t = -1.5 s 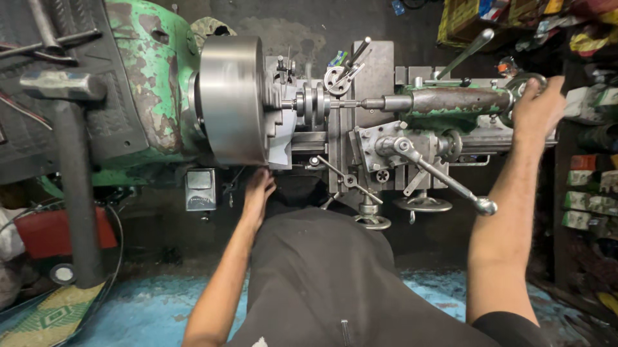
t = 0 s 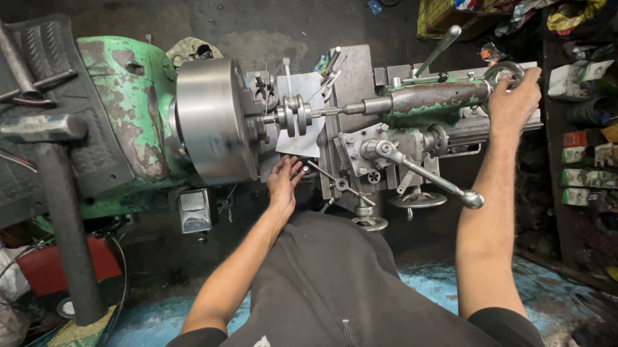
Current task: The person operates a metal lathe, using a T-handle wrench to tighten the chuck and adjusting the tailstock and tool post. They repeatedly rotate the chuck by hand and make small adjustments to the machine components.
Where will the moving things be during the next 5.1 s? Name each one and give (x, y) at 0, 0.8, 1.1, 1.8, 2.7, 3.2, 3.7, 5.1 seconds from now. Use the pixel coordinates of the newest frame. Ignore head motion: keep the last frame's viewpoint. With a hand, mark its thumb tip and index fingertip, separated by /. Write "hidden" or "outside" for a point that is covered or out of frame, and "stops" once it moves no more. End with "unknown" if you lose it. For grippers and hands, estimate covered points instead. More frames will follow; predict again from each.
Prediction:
left hand: (288, 156)/(290, 152) (297, 152)/(299, 153) (300, 156)/(304, 157) (318, 195)/(321, 194) (198, 65)/(168, 59) (225, 174)/(213, 178) (229, 184)/(214, 177) (234, 174)/(220, 179)
right hand: (504, 73)/(534, 59) (506, 74)/(527, 66) (506, 75)/(527, 67) (506, 78)/(524, 73) stops

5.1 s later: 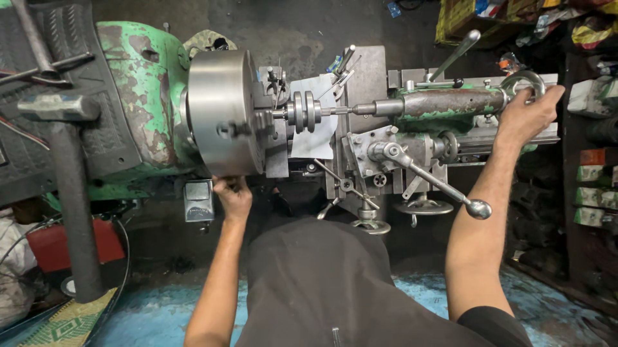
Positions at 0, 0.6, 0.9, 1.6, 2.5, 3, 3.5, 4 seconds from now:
left hand: (241, 167)/(227, 171) (213, 158)/(208, 149) (196, 78)/(193, 59) (193, 119)/(177, 116) (209, 159)/(210, 153) (223, 177)/(213, 150) (202, 144)/(209, 149) (181, 88)/(203, 85)

